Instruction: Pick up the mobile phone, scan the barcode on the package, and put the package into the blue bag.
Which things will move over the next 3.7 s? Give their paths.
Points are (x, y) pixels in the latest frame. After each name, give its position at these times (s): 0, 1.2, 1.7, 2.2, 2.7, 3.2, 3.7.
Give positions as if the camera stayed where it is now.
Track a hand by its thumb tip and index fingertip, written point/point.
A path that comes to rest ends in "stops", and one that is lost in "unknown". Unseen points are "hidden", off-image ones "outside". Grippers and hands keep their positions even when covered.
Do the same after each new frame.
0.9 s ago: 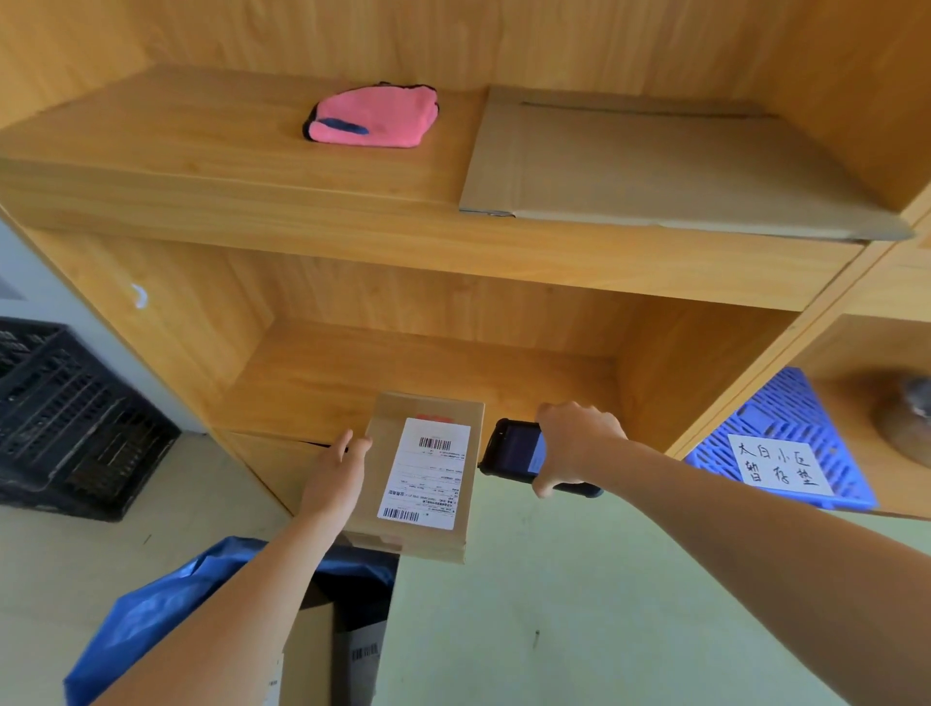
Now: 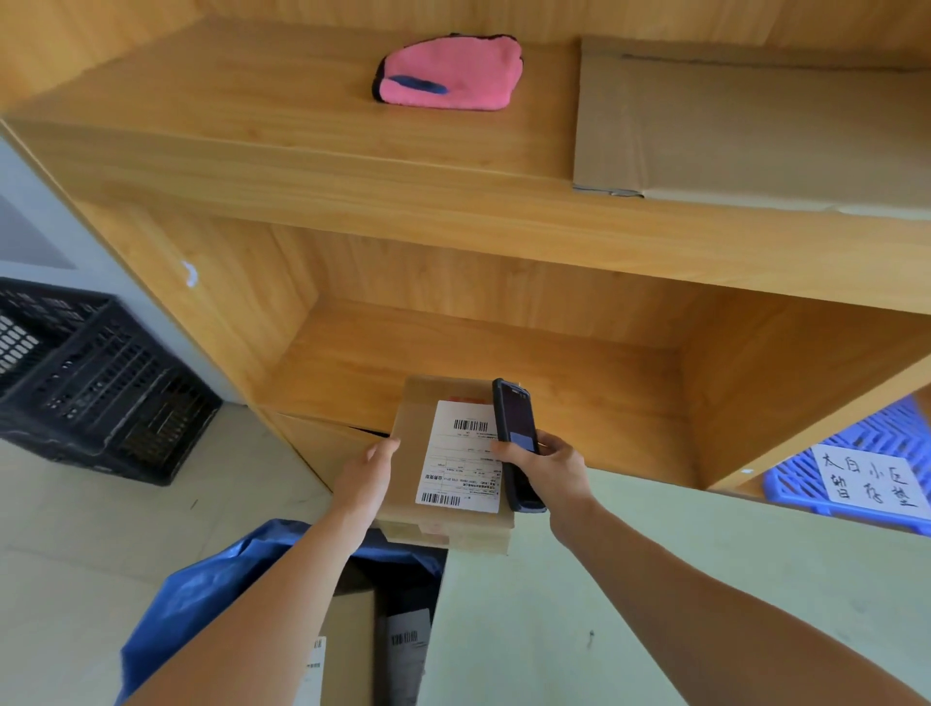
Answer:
black mobile phone: (518, 444) (399, 573) (650, 581) outside outside outside outside
cardboard package with white barcode label: (451, 460) (289, 646) (257, 623) stops
left hand: (392, 440)/(390, 443) (238, 560)/(219, 532) (506, 496)/(481, 466) (774, 587)/(705, 541) (833, 702)/(840, 677) outside/(788, 684) outside
right hand: (493, 447)/(516, 437) (361, 599)/(418, 543) (612, 583)/(669, 556) outside outside outside outside

